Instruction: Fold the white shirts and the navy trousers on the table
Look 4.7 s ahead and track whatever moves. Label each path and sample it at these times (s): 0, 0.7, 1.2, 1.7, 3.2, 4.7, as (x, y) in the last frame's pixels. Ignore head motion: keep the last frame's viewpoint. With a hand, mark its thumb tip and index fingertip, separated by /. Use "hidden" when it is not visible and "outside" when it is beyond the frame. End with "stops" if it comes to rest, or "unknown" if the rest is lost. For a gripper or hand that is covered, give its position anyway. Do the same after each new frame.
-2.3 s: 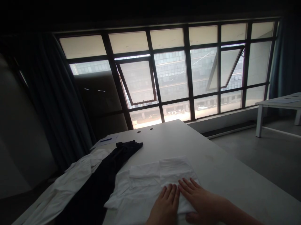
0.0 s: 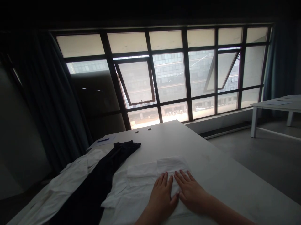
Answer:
white shirt: (153, 189) (154, 195) (153, 196) (153, 194) (155, 187) (165, 183)
left hand: (178, 196)/(173, 175) (183, 203)/(174, 182) (182, 204)/(173, 180) (180, 177)/(179, 166) (166, 186)/(161, 168) (170, 190)/(168, 174)
right hand: (179, 193)/(173, 175) (184, 188)/(184, 185) (176, 184)/(175, 169) (184, 180)/(177, 166) (177, 207)/(166, 186) (201, 160)/(200, 154)

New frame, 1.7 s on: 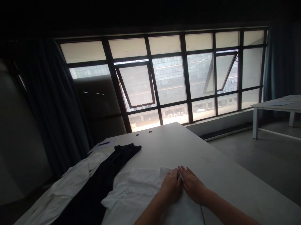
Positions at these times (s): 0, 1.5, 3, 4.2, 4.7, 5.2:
white shirt: (153, 197) (156, 190) (166, 185) (172, 188) (172, 187) (173, 185)
left hand: (180, 180)/(179, 169) (167, 189)/(162, 171) (170, 193)/(168, 177) (168, 190)/(166, 189) stops
right hand: (185, 183)/(178, 169) (177, 210)/(166, 189) (202, 162)/(200, 157) (209, 150)/(209, 151) (206, 148)/(208, 153) (200, 138)/(201, 138)

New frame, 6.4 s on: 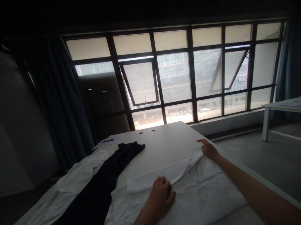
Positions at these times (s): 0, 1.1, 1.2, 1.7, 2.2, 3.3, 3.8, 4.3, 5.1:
left hand: (174, 194)/(172, 193) (174, 194)/(177, 183) (174, 194)/(177, 183) (178, 195)/(177, 180) (177, 195)/(177, 181) (179, 196)/(179, 193) (177, 194)/(179, 189) (176, 195)/(179, 187) (177, 195)/(179, 183)

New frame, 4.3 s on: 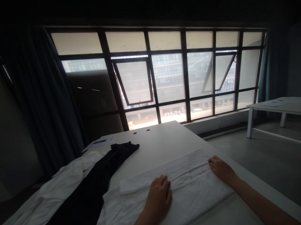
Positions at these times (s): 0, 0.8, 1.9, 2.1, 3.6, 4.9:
left hand: (169, 192)/(172, 184) (170, 191)/(172, 180) (171, 193)/(173, 179) (172, 193)/(174, 182) (172, 194)/(170, 179) (117, 189)/(116, 188)
right hand: (211, 163)/(209, 162) (212, 160)/(210, 160) (212, 163)/(208, 159) (202, 173)/(197, 163) (189, 158)/(190, 150) (164, 191)/(158, 181)

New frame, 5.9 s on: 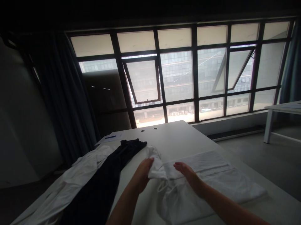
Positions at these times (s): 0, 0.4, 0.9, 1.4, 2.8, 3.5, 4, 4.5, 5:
white shirt: (200, 183) (205, 184) (207, 184) (206, 185) (208, 185) (204, 188) stops
left hand: (156, 158)/(157, 159) (196, 214)/(188, 185) (173, 217)/(169, 208) (176, 217)/(173, 214) (177, 220)/(180, 211) (171, 218)/(175, 212) (160, 171)/(160, 176) (158, 171)/(157, 179) (156, 173)/(156, 179)
right hand: (182, 162)/(176, 163) (189, 156)/(188, 161) (179, 215)/(181, 199) (185, 201)/(187, 202) (198, 220)/(195, 219) outside (174, 171)/(174, 168) (169, 170)/(173, 169) (171, 166)/(174, 169)

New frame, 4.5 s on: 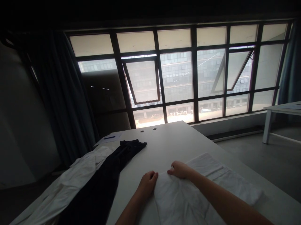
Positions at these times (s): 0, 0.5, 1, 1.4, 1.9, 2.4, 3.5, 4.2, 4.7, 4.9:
left hand: (158, 172)/(156, 180) (156, 174)/(156, 180) (155, 177)/(155, 179) (171, 192)/(167, 177) (178, 194)/(171, 175) (180, 203)/(172, 180) (161, 211)/(163, 187) (179, 173)/(174, 162) (168, 164)/(166, 159) (169, 178)/(165, 168)
right hand: (169, 171)/(173, 171) (171, 167)/(174, 170) (171, 168)/(174, 171) (172, 169)/(174, 171) (179, 170)/(176, 167) (186, 206)/(176, 187) (194, 218)/(176, 191) outside/(163, 224) outside (176, 209)/(176, 222)

